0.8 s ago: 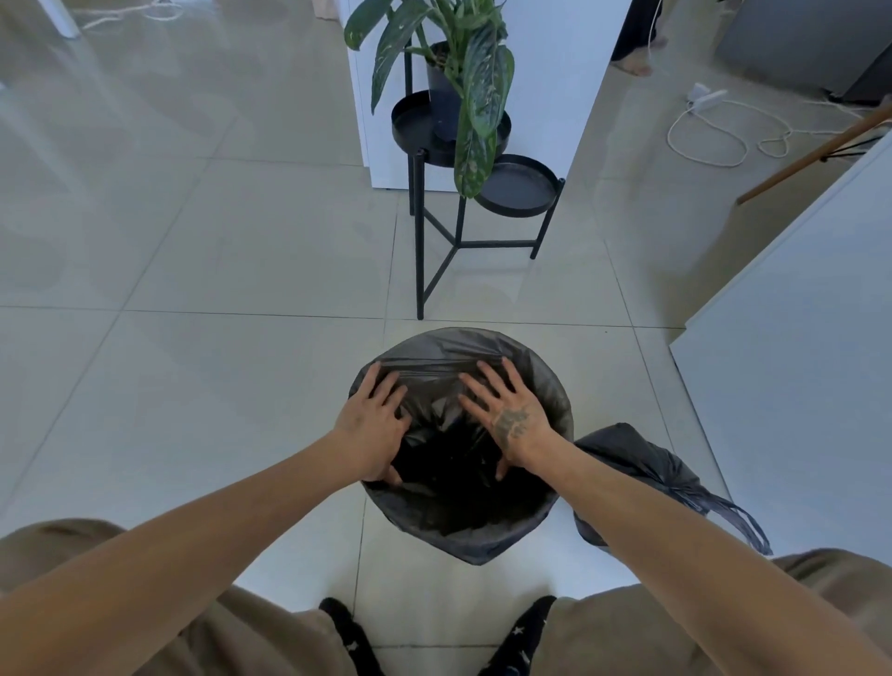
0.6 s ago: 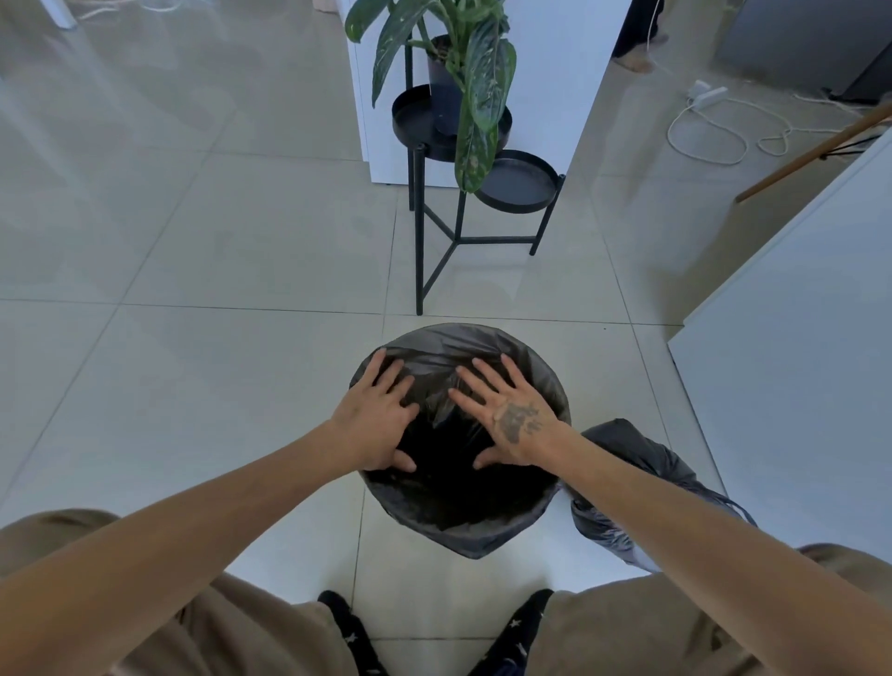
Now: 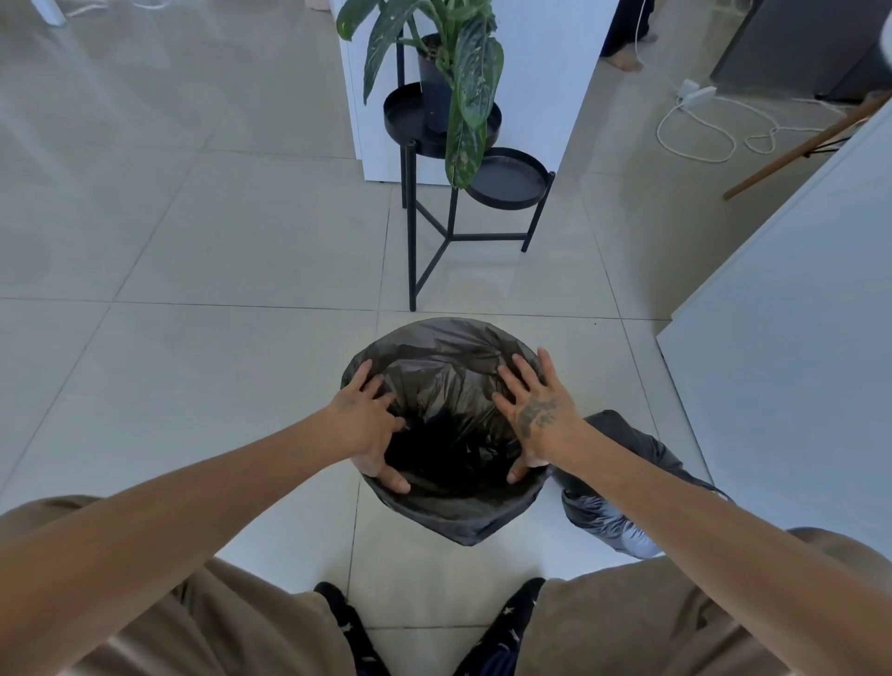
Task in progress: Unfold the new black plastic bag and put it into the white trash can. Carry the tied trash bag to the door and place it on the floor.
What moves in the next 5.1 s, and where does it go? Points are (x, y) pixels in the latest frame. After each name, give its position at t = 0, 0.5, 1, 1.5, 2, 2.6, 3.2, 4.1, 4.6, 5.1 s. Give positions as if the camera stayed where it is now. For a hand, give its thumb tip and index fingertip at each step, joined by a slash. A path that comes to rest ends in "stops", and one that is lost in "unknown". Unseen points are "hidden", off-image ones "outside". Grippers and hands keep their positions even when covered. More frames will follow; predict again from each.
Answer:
white trash can with black liner: (449, 425) (452, 427) (450, 427) (579, 296) (676, 318) (671, 329) stops
tied black trash bag: (617, 485) (617, 485) (617, 485) (617, 485) (617, 485) (617, 485) (617, 485) (628, 481) (880, 539) hidden
left hand: (410, 484)/(408, 414) (401, 410)/(344, 371) (379, 436)/(361, 405) (511, 292)/(504, 264) (620, 300)/(616, 283) (648, 293)/(595, 277) (660, 429)/(631, 441) (614, 441)/(576, 432) (856, 464)/(791, 445) unknown
right hand: (503, 473)/(491, 381) (519, 448)/(579, 403) (530, 466)/(578, 416) (677, 350)/(733, 300) (770, 366)/(819, 330) (764, 351)/(815, 370) (814, 542)/(819, 523) (696, 517)/(708, 488) outside unknown

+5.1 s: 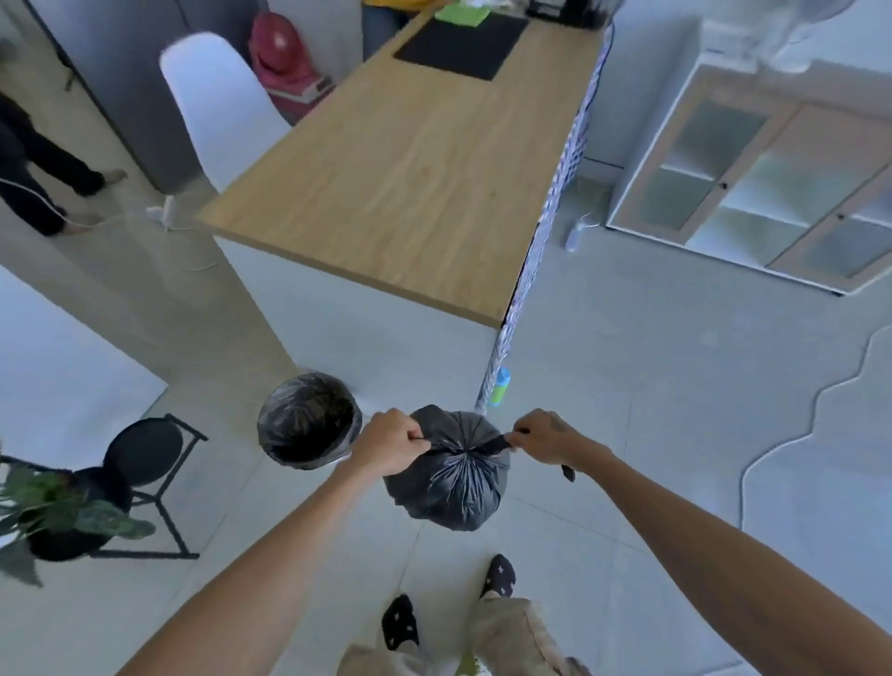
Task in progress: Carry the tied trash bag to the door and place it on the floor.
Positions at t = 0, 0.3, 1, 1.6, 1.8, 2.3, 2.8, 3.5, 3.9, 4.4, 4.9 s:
tied black trash bag: (449, 467) (564, 442) outside outside outside outside outside outside outside outside outside
left hand: (425, 444)/(417, 457) (563, 406)/(555, 413) outside outside outside outside outside outside outside outside outside
right hand: (511, 435)/(524, 454) (656, 430)/(659, 454) outside outside outside outside outside outside outside outside outside

